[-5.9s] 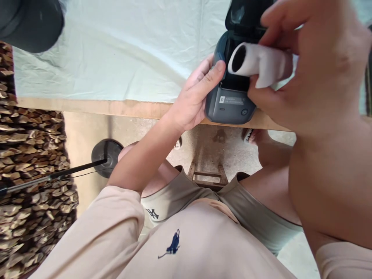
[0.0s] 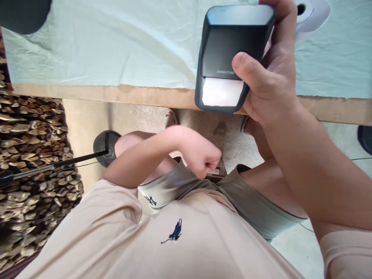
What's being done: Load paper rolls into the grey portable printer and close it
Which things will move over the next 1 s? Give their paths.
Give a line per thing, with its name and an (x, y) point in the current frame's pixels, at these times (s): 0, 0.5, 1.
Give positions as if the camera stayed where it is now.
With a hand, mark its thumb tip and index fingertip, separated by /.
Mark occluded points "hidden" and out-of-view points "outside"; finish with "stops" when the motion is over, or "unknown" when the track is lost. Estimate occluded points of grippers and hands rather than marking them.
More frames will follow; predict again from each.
left hand: (222, 139)/(212, 127) (225, 147)/(221, 154) (211, 175)/(210, 163)

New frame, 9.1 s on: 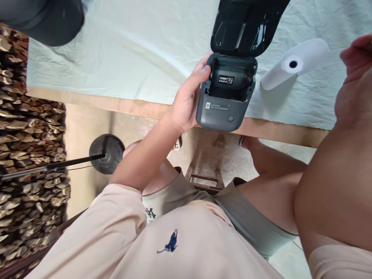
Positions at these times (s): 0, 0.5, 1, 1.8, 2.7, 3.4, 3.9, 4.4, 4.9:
grey portable printer: (227, 89) (228, 89) (227, 89) (227, 91) (226, 91) (225, 90) (221, 78) (232, 82) (232, 78)
white paper roll with narrow core: (286, 70) (286, 70) (292, 51) (302, 45) hidden (230, 81) (218, 73) (232, 85) (231, 104)
left hand: (211, 63)/(225, 37) (214, 62)/(223, 43) (214, 63)/(226, 37) (210, 70)/(227, 60) (210, 68)/(228, 62) (209, 59)/(226, 69) (201, 56)/(221, 37) (226, 95)/(212, 41) (206, 81)/(212, 38)

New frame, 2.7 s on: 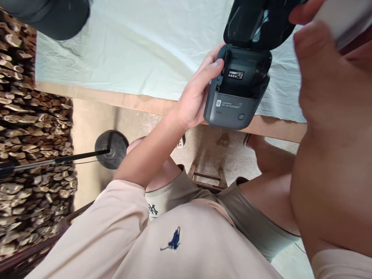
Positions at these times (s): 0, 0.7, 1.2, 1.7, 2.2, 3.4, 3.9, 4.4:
grey portable printer: (237, 85) (236, 84) (232, 71) (244, 76) (245, 71) (241, 71) (245, 70) (242, 84)
white paper roll with narrow core: hidden (241, 74) (228, 63) (244, 78) (244, 99) (237, 97) (241, 82) (248, 83)
left hand: (221, 60)/(242, 52) (220, 49)/(239, 60) (211, 46)/(235, 24) (237, 89)/(224, 30) (216, 74)/(224, 26) (209, 63)/(228, 34) (209, 56)/(216, 55) (220, 58)/(247, 48)

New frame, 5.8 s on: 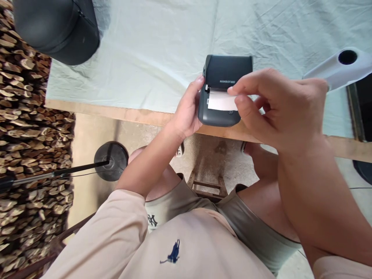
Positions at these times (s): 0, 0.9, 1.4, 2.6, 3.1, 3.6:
grey portable printer: (224, 89) (230, 104) (221, 91) (208, 96) stops
white paper roll with narrow core: (222, 100) (234, 98) (314, 57) (263, 81) stops
left hand: (205, 73)/(221, 71) (219, 93)/(226, 76) (204, 76)/(220, 80) (186, 70)/(223, 72) (187, 68)/(224, 71) (190, 68)/(224, 74)
right hand: (242, 99)/(239, 100) (234, 107)/(232, 85) (309, 60)/(304, 47) (251, 93)/(266, 64) (296, 84)/(337, 62) unknown

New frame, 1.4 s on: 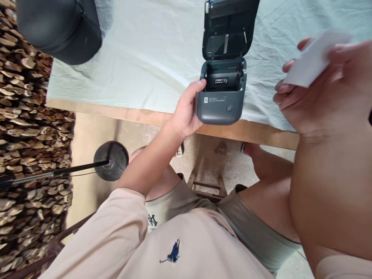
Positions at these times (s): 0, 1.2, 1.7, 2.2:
grey portable printer: (222, 91) (209, 96) stops
white paper roll with narrow core: (314, 60) (263, 83) stops
left hand: (205, 77)/(221, 81) (188, 71)/(224, 73) (189, 69)/(225, 72) (192, 69)/(225, 75)
right hand: (309, 62)/(304, 49) (251, 94)/(266, 65) (295, 86)/(335, 64) unknown

